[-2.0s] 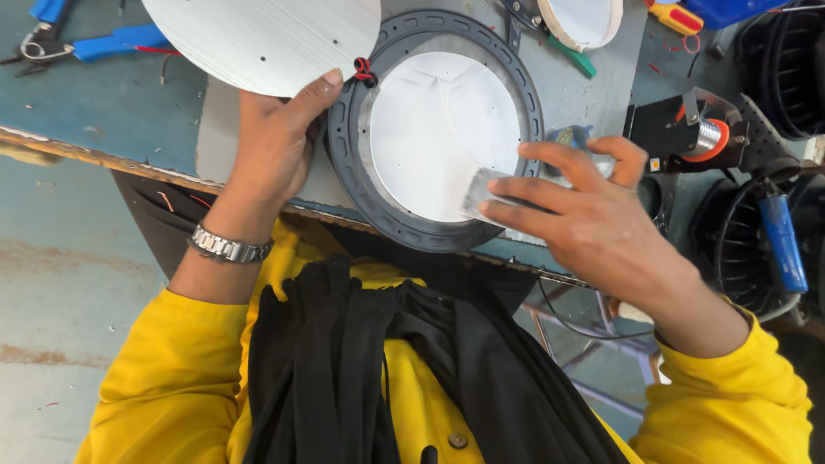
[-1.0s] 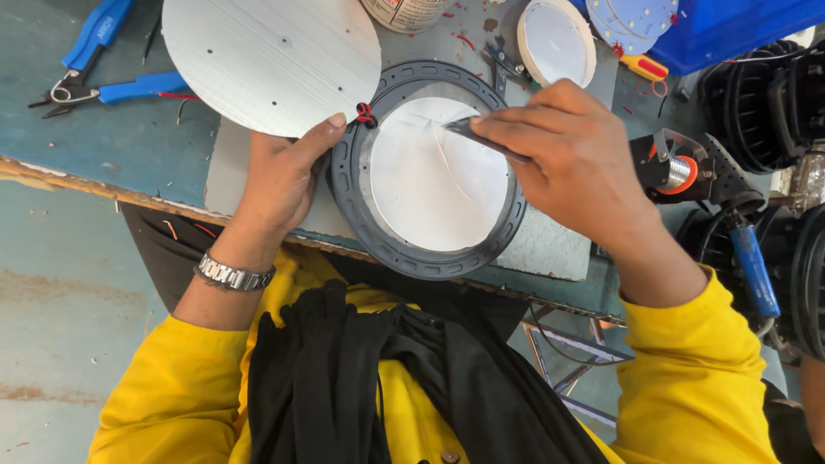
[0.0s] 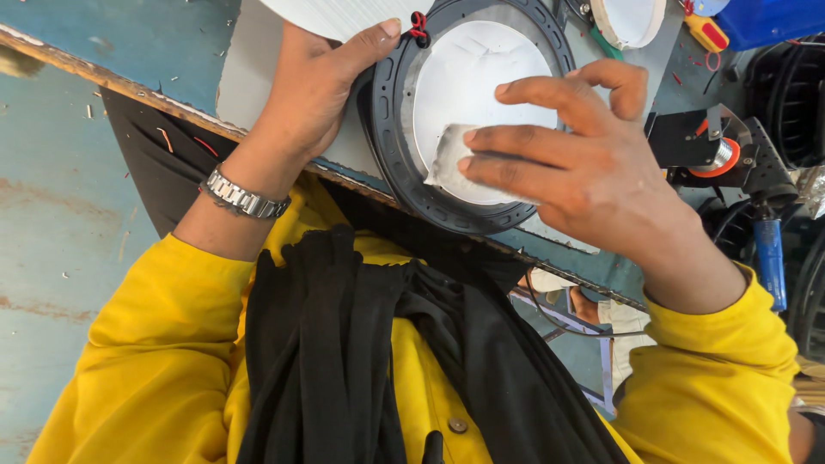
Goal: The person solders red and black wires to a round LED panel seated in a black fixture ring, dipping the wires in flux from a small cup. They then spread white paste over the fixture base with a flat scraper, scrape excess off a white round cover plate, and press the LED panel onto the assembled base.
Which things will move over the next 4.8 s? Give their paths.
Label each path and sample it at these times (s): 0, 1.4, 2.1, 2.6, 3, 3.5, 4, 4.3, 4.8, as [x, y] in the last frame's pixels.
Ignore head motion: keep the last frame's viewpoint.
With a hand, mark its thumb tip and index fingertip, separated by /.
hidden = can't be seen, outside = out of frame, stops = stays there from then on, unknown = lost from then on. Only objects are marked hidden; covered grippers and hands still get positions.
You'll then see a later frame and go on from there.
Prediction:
round silver LED panel with wires: [333, 10] outside outside [351, 0] [332, 11] outside outside stops
flat metal scraper: [474, 168] [486, 59] [472, 166] [517, 184] [552, 182] [615, 105] [537, 49] [542, 81] [552, 87]
left hand: [389, 37]/[385, 1] [399, 31]/outside [402, 30]/outside [392, 35]/[393, 3] [379, 37]/[369, 2] [374, 40]/outside [381, 39]/outside stops
right hand: [521, 157]/[480, 161] [517, 84]/[491, 51] [520, 176]/[461, 157] [535, 197]/[505, 190] [562, 188]/[540, 188] [614, 108]/[599, 113] [567, 78]/[539, 56] [576, 109]/[536, 91] [586, 111]/[550, 89]

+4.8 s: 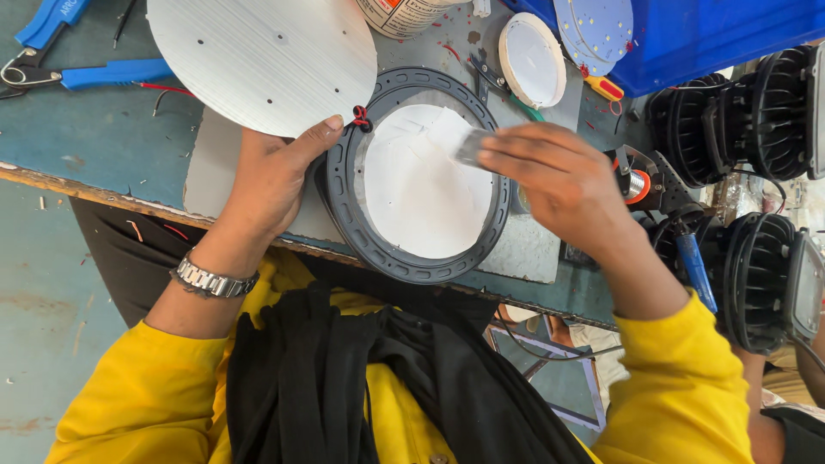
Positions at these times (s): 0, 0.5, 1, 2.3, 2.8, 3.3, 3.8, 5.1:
round silver LED panel with wires: [262, 45] [265, 50] [268, 44] [251, 50] [253, 49] [248, 54] [246, 63] [265, 39]
flat metal scraper: [485, 152] [483, 175] [442, 140] [486, 200] [466, 155] [484, 211] [456, 273] [428, 119]
left hand: [338, 126]/[324, 85] [338, 126]/[325, 87] [338, 125]/[334, 90] [326, 132]/[312, 89] [326, 131]/[312, 86] [323, 133]/[310, 90] [321, 134]/[308, 93] [343, 125]/[352, 102]
right hand: [516, 168]/[483, 155] [527, 192]/[481, 186] [478, 150]/[439, 149] [503, 228]/[476, 199] [499, 174]/[466, 152] [499, 238]/[474, 206] [462, 290]/[451, 250] [432, 130]/[420, 100]

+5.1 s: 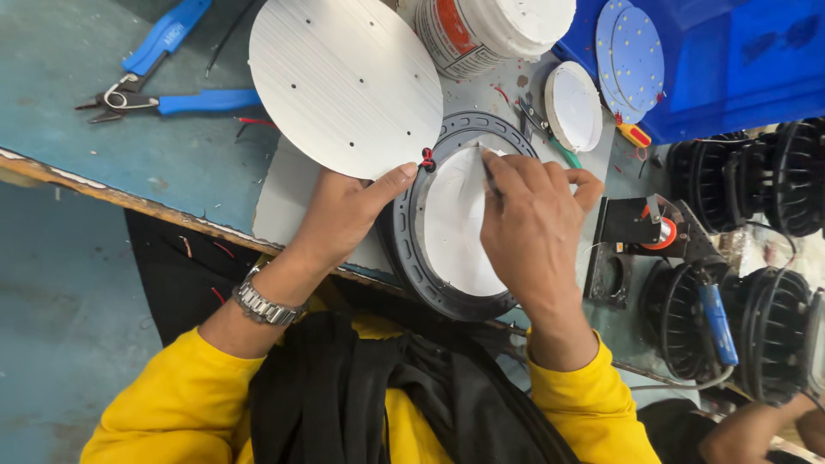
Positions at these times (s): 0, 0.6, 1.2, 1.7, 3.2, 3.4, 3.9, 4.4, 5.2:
round silver LED panel with wires: [346, 85] [345, 87] [342, 90] [340, 87] [329, 98] [347, 106] [348, 86] [368, 123] [347, 115]
flat metal scraper: [490, 171] [450, 259] [502, 177] [497, 306] [481, 323] [477, 330] [541, 152] [378, 78] [364, 186]
left hand: [409, 171]/[416, 147] [393, 152]/[405, 129] [379, 149]/[384, 120] [373, 151]/[376, 125] [353, 148]/[359, 122] [287, 123]/[339, 92] [281, 86]/[337, 57] [327, 163]/[360, 106] [279, 154]/[339, 112]
right hand: [492, 182]/[485, 153] [479, 286]/[438, 244] [514, 202]/[496, 183] [531, 336]/[490, 300] [486, 352]/[481, 299] [500, 346]/[491, 308] [563, 151]/[543, 139] [406, 114]/[373, 47] [392, 222]/[348, 180]

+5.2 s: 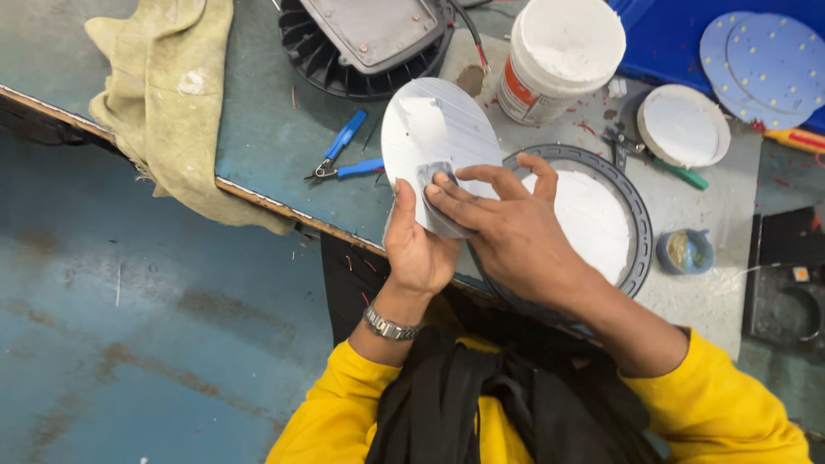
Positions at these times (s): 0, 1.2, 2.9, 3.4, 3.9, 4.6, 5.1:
round silver LED panel with wires: [438, 155] [435, 165] [430, 163] [426, 164] [430, 172] [434, 179] [450, 190]
flat metal scraper: [446, 197] [489, 121] hidden hidden [577, 63] [471, 238] [521, 175]
left hand: [394, 183]/[435, 154] [389, 207]/[421, 168] [334, 162]/[407, 128] [331, 166]/[400, 131] [360, 164]/[408, 134] [367, 178]/[414, 144] [412, 223]/[448, 177]
right hand: [471, 225]/[433, 192] [473, 139]/[490, 123] unknown

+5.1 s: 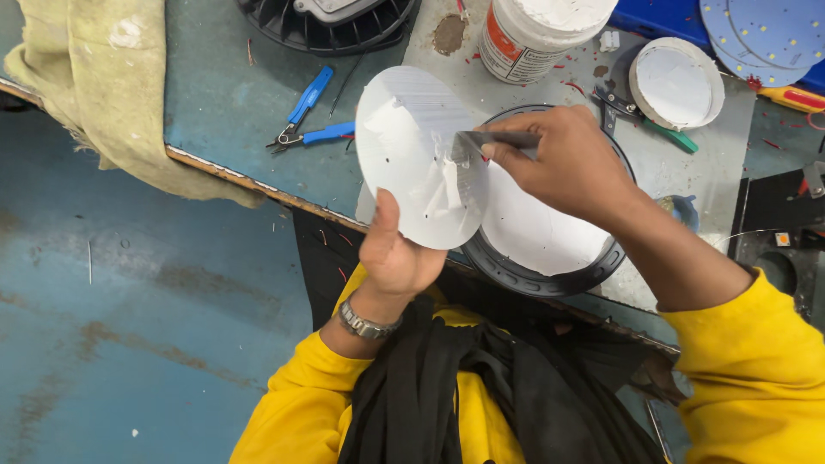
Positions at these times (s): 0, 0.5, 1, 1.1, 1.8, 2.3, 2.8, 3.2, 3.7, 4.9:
round silver LED panel with wires: [421, 157] [431, 157] [432, 161] [434, 167] [439, 163] [441, 162] [437, 157] [427, 157] [424, 156] [419, 153]
flat metal scraper: [499, 139] [475, 202] [514, 123] [498, 96] [471, 246] [459, 145] [470, 232] [520, 220] [484, 218] [478, 104]
left hand: [380, 194]/[421, 142] [407, 201]/[440, 153] [412, 213]/[436, 159] [419, 221]/[438, 168] [410, 223]/[458, 185] [409, 209]/[453, 164] [377, 206]/[457, 180] [389, 194]/[430, 152] [377, 184]/[423, 135] [358, 177]/[401, 128]
right hand: [489, 147]/[483, 125] [493, 223]/[469, 193] [506, 149]/[490, 117] [484, 114]/[471, 81] [478, 262]/[452, 227] [460, 155]/[426, 130] [476, 247]/[445, 213] [500, 224]/[472, 198] [505, 226]/[455, 205] [490, 119]/[459, 99]

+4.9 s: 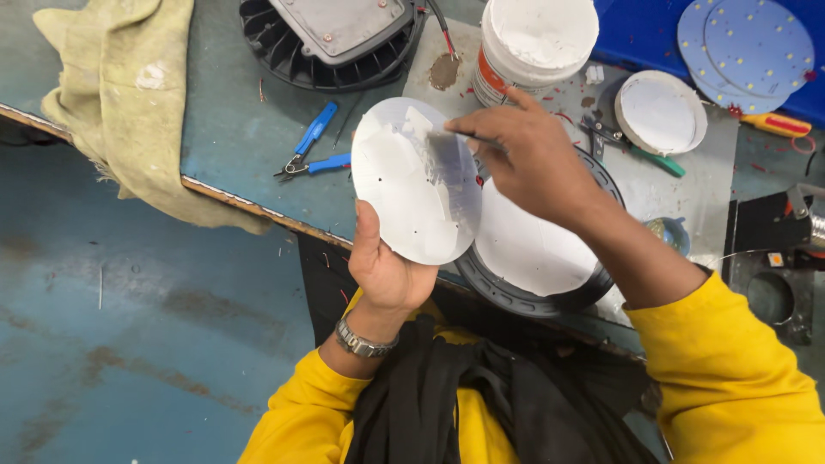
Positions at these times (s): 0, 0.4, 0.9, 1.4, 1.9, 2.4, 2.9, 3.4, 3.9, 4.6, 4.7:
round silver LED panel with wires: [416, 180] [418, 180] [413, 178] [407, 176] [403, 175] [408, 180] [401, 172] [399, 163] [400, 162] [411, 145] [418, 133]
flat metal scraper: [470, 135] [464, 176] [494, 206] [483, 209] [485, 241] [476, 263] [504, 161] [486, 155] [475, 147] [491, 115] [480, 88]
left hand: [359, 204]/[399, 157] [368, 208]/[399, 155] [353, 199]/[399, 155] [336, 188]/[389, 148] [323, 177]/[377, 138] [341, 201]/[386, 156] [321, 176]/[372, 136] [320, 158]/[367, 128] [319, 164]/[369, 128] [334, 133]/[395, 110] [342, 106]/[403, 95]
right hand: [482, 149]/[453, 131] [472, 187]/[445, 162] [497, 212]/[460, 195] [506, 215]/[464, 203] [517, 254]/[467, 226] [497, 276]/[461, 241] [505, 175]/[473, 158] [508, 170]/[468, 163] [498, 152]/[458, 142] [511, 132]/[473, 126] [501, 108]/[460, 106]

